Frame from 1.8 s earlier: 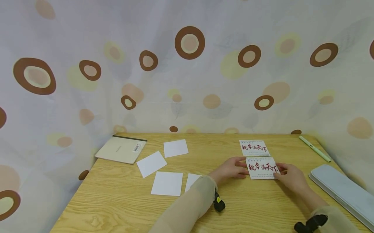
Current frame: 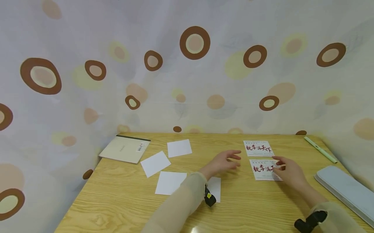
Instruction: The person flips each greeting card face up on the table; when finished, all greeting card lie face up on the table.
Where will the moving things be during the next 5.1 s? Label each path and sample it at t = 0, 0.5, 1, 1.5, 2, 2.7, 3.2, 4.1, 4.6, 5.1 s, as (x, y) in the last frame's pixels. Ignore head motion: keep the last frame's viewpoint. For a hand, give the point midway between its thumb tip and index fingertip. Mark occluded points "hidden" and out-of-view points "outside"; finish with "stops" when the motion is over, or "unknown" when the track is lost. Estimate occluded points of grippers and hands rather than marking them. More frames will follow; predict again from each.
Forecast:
white greeting card with red calligraphy: (214, 189) (214, 189) (214, 189) (214, 189) (214, 189) (214, 189) (214, 189) (203, 187) (204, 188) (207, 187)
left hand: (242, 156) (222, 154) (211, 155) (207, 161) (203, 167) (203, 171) (203, 173) (203, 176) (204, 176) (203, 171)
right hand: (273, 161) (262, 160) (249, 162) (238, 168) (230, 173) (222, 179) (219, 183) (218, 187) (218, 186) (221, 185)

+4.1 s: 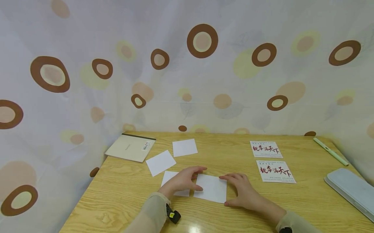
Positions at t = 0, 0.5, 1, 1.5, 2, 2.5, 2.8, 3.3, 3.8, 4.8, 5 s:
white greeting card with red calligraphy: (210, 188) (211, 188) (214, 188) (214, 187) (215, 184) (216, 182) (216, 180) (216, 177) (218, 175) (220, 171) (221, 170)
left hand: (209, 176) (210, 176) (209, 171) (208, 174) (208, 175) (209, 176) (209, 175) (208, 173) (208, 171) (208, 165) (208, 165)
right hand: (224, 188) (224, 187) (227, 186) (228, 185) (232, 183) (233, 181) (235, 179) (236, 175) (237, 173) (239, 170) (239, 169)

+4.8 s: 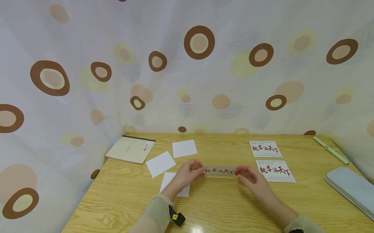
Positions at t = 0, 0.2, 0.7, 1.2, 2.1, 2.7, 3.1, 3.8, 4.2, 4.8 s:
white greeting card with red calligraphy: (220, 171) (220, 170) (221, 169) (222, 166) (224, 163) (226, 162) (227, 162) (230, 159) (231, 159) (236, 155)
left hand: (208, 166) (208, 166) (210, 164) (211, 162) (213, 160) (215, 159) (216, 160) (218, 157) (219, 158) (224, 156)
right hand: (239, 170) (239, 169) (240, 168) (241, 165) (241, 164) (242, 163) (243, 163) (244, 160) (246, 161) (250, 157)

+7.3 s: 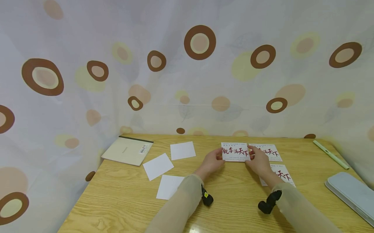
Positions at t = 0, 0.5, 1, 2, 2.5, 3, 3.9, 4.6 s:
left hand: (227, 153) (227, 153) (228, 152) (227, 153) (223, 152) (216, 151) (197, 156) (186, 163)
right hand: (249, 153) (249, 152) (249, 151) (251, 151) (247, 150) (239, 152) (224, 159) (213, 166)

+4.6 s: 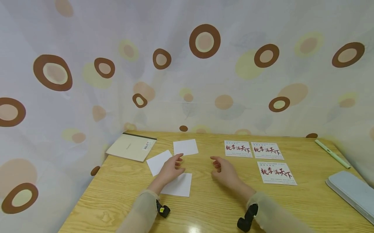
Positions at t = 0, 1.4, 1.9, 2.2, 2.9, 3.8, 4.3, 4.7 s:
left hand: (189, 160) (180, 173) (180, 175) (180, 175) (180, 174) (182, 179) stops
right hand: (216, 163) (195, 181) (192, 184) (192, 184) (191, 184) (191, 183) stops

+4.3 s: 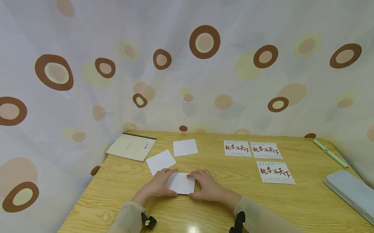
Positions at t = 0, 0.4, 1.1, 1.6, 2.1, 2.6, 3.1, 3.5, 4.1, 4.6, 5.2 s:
white greeting card with red calligraphy: (181, 183) (181, 182) (183, 178) (183, 175) (184, 172) (186, 169) (185, 166) (186, 165) (187, 167) (188, 165) (191, 164)
left hand: (183, 179) (183, 178) (183, 174) (184, 171) (184, 168) (182, 163) (179, 160) (179, 162) (178, 164) (177, 163) (181, 160)
right hand: (192, 183) (193, 182) (196, 177) (197, 174) (200, 170) (202, 167) (202, 165) (204, 165) (205, 167) (206, 167) (209, 163)

